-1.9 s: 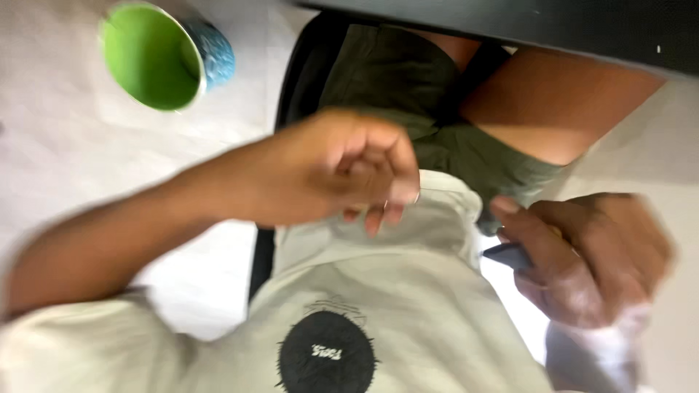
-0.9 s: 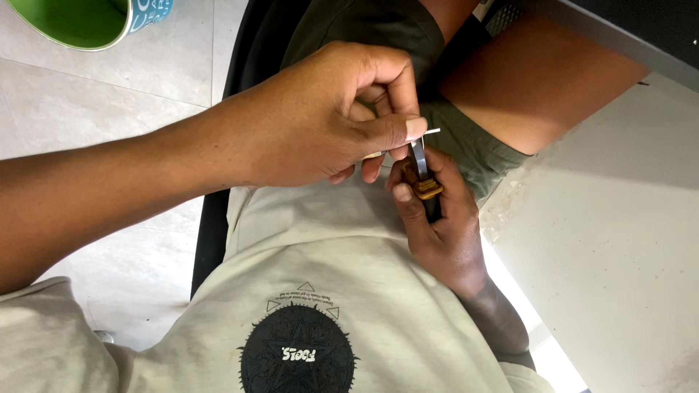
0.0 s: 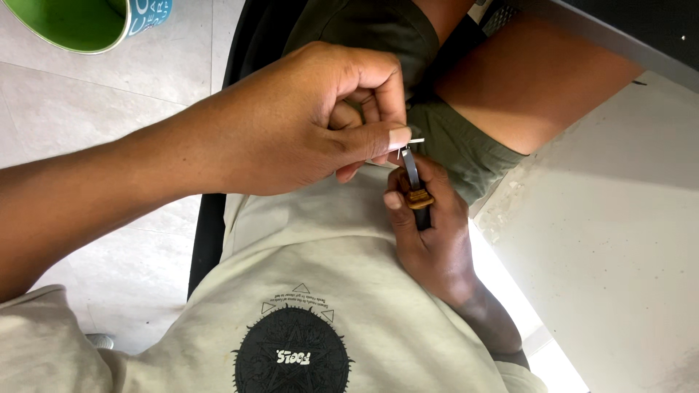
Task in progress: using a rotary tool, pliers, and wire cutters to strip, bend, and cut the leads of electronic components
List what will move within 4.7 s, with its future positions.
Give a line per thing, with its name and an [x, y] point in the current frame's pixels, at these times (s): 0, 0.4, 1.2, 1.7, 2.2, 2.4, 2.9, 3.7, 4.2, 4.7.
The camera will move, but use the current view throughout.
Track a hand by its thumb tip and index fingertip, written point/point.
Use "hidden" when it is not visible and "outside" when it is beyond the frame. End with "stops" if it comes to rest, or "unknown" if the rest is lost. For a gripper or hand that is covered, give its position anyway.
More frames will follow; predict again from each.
pliers with yellow and black handles: [417, 195] [432, 206] [559, 221] outside outside outside outside [656, 211] [483, 180] [457, 175]
yellow-handled metal rod tool: [413, 142] [416, 156] [408, 148] [405, 144] [398, 138] [395, 135] [397, 135] [499, 172] [417, 123] [405, 127]
small wire coil with two leads: [403, 150] [405, 163] outside hidden hidden hidden hidden hidden hidden hidden
small wire coil with two leads: hidden hidden hidden hidden hidden hidden outside [574, 163] [480, 107] [454, 112]
left hand: [411, 137]/[386, 148] [408, 152]/[386, 163] outside/[656, 114] [417, 144]/[417, 160] [427, 138]/[413, 154] [427, 134]/[411, 151] [428, 135]/[414, 153] [543, 206]/[586, 133] [465, 142]/[479, 109] [446, 134]/[456, 117]
right hand: [392, 192]/[397, 160] [410, 205]/[411, 164] [534, 214]/[537, 173] outside outside outside outside [572, 168]/[586, 157] [455, 180]/[474, 132] [432, 170]/[437, 133]

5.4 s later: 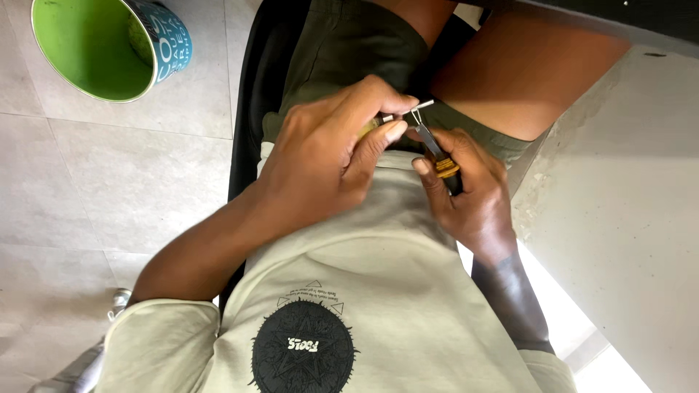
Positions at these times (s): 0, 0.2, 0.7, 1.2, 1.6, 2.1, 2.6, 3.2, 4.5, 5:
pliers with yellow and black handles: [444, 165] [443, 162] [444, 163] [449, 192] [454, 193] [487, 273] [498, 226] [468, 187] [484, 180] [492, 174]
yellow-handled metal rod tool: [380, 121] [408, 118] [409, 117] [365, 150] [368, 147] [416, 313] [456, 301] [457, 127] [416, 165] [438, 154]
small wire coil with two leads: [416, 112] [420, 114] [422, 113] [423, 147] [426, 145] [424, 307] [457, 303] [449, 140] [445, 141] [450, 118]
left hand: [396, 123]/[408, 110] [405, 119]/[408, 122] [406, 118]/[410, 123] [422, 130]/[409, 168] [423, 136]/[417, 153] [425, 306]/[384, 339] [467, 283]/[426, 325] [449, 130]/[442, 151] [453, 123]/[425, 182] [444, 131]/[454, 114]
right hand: [416, 159]/[414, 133] [414, 158]/[413, 134] [414, 160]/[412, 140] [421, 181]/[427, 152] [427, 184]/[430, 157] [485, 246]/[449, 235] [467, 195]/[473, 210] [443, 176]/[451, 134] [467, 159]/[454, 146] [484, 152]/[471, 140]

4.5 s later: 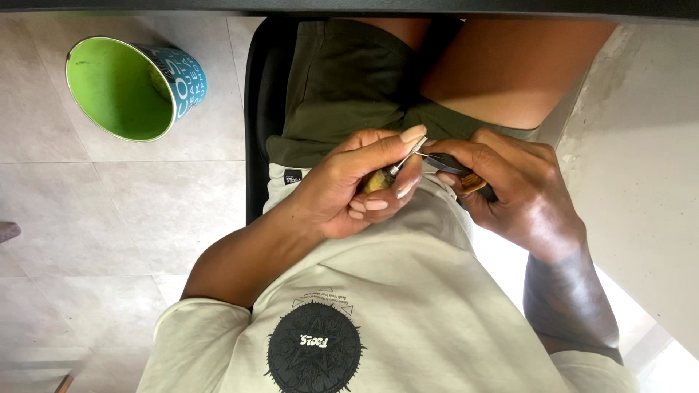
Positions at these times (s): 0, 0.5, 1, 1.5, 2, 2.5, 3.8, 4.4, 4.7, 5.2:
pliers with yellow and black handles: [467, 179] [474, 173] [472, 182] [437, 201] [397, 214] [403, 208] [411, 210] [414, 213] [442, 212] [406, 219]
yellow-handled metal rod tool: [387, 176] [400, 165] [409, 155] [359, 190] [310, 207] [315, 223] [336, 218] [345, 224] stops
small wire coil with two leads: [418, 147] [417, 126] [409, 141] [364, 188] [317, 204] [318, 218] [335, 219] [342, 222] [337, 222] [344, 211]
left hand: [416, 133]/[400, 191] [397, 145]/[414, 124] [406, 151]/[398, 137] [346, 184]/[358, 174] [293, 198]/[313, 203] [306, 208]/[316, 210] [334, 205]/[333, 209] [338, 205]/[341, 211] [336, 217]/[332, 212] [336, 207]/[331, 215]
right hand: [449, 160]/[433, 150] [464, 152]/[447, 143] [487, 149]/[447, 136] [472, 160]/[414, 149] [411, 206]/[375, 161] [414, 188]/[371, 148] [412, 190]/[373, 151] [416, 187]/[379, 158] [472, 186]/[418, 157] [434, 195]/[384, 166]

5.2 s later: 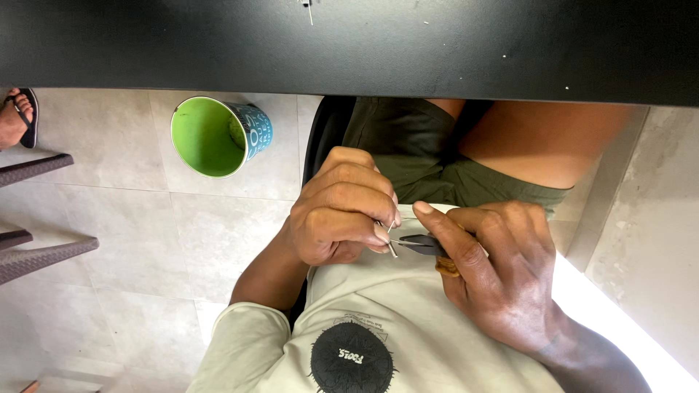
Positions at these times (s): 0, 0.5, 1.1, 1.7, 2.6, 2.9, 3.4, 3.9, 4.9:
pliers with yellow and black handles: [441, 253] [440, 253] [437, 267] [434, 285] [451, 231] [442, 228] [436, 228] [432, 235] [512, 237]
yellow-handled metal rod tool: [391, 248] [390, 246] [373, 264] [373, 300] [394, 195] [388, 205] [383, 208] [383, 210] [436, 210]
small wire coil with two leads: [390, 239] [390, 240] [373, 257] [382, 283] [424, 184] [421, 191] [414, 193] [411, 199] [555, 97]
left hand: [386, 232]/[381, 238] [384, 235]/[380, 237] [368, 244]/[370, 248] [370, 282]/[374, 280] [430, 170]/[413, 188] [419, 178]/[401, 193] [412, 183]/[395, 194] [408, 189]/[390, 198] [435, 198]/[404, 214]
right hand: [466, 236]/[424, 207] [471, 236]/[423, 209] [444, 252]/[414, 222] [450, 251]/[415, 244] [432, 235]/[431, 202] [423, 231]/[425, 203] [417, 231]/[419, 202] [412, 237]/[418, 211] [480, 244]/[482, 207]

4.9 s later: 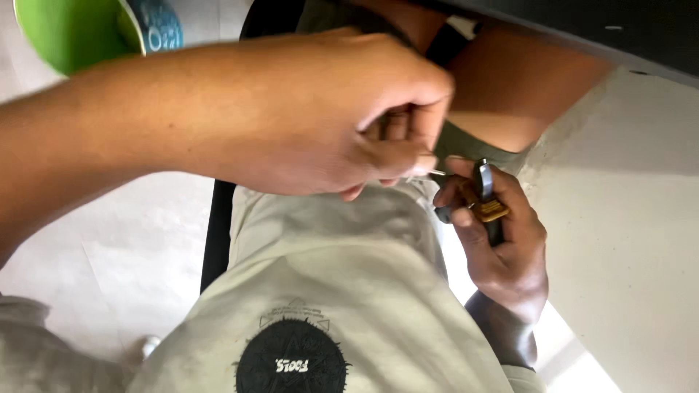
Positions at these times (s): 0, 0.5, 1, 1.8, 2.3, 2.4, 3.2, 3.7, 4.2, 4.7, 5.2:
pliers with yellow and black handles: [488, 206] [567, 199] outside outside outside [672, 178] [487, 169] [466, 165] [468, 162] [476, 165] [477, 182]
yellow-handled metal rod tool: [431, 171] [423, 170] [417, 169] [431, 173] [510, 146] [515, 156] [435, 112] [424, 116] [442, 104] [414, 123] [415, 135]
small wire coil with two leads: [588, 39] outside hidden hidden hidden hidden hidden hidden hidden hidden hidden
small wire coil with two leads: hidden hidden hidden hidden [593, 136] [581, 147] [496, 88] [467, 101] [458, 101] [469, 103] [471, 130]
left hand: [428, 154]/[388, 173] outside [447, 175]/[437, 188] [467, 188]/[458, 185] [562, 173]/[608, 98] [568, 184]/[603, 121] [479, 121]/[490, 92] [461, 119]/[466, 103] [452, 102]/[459, 97] [471, 105]/[462, 119] [489, 110]/[451, 155]
right hand: [454, 212]/[456, 167] [544, 202]/[540, 164] outside outside [567, 145]/[628, 127] [556, 154]/[607, 146] [457, 163]/[468, 120] [439, 154]/[443, 126] [438, 149]/[437, 130] [444, 152]/[445, 139] [446, 164]/[449, 150]

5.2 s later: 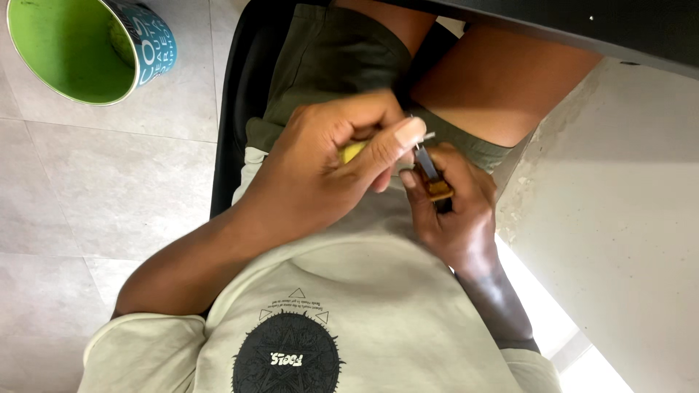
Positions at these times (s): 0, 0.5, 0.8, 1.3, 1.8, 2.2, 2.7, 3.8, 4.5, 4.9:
pliers with yellow and black handles: [437, 188] [439, 199] [443, 202] [472, 268] [469, 249] [482, 207] [449, 204] [467, 185] [462, 197] [437, 214]
yellow-handled metal rod tool: [357, 152] [359, 150] [363, 154] [402, 321] [396, 315] [432, 165] [383, 180] [403, 169] [413, 180] [357, 203]
small wire coil with two leads: [419, 142] [418, 147] [422, 151] [407, 318] [403, 312] [435, 169] [429, 163] [421, 137] [405, 179] [360, 198]
left hand: [417, 127]/[394, 167] [420, 137]/[399, 165] [418, 144]/[411, 163] [414, 310]/[375, 346] [421, 306]/[363, 361] [426, 172]/[439, 179] [428, 161]/[421, 180] [410, 143]/[421, 136] [398, 178]/[403, 161] [338, 185]/[356, 194]
right hand: [406, 173]/[411, 159] [409, 186]/[409, 166] [416, 190]/[415, 172] [456, 248]/[431, 236] [433, 207]/[446, 222] [453, 193]/[451, 169] [422, 186]/[426, 166] [450, 161]/[434, 151] [469, 148]/[449, 149] [462, 187]/[415, 144]

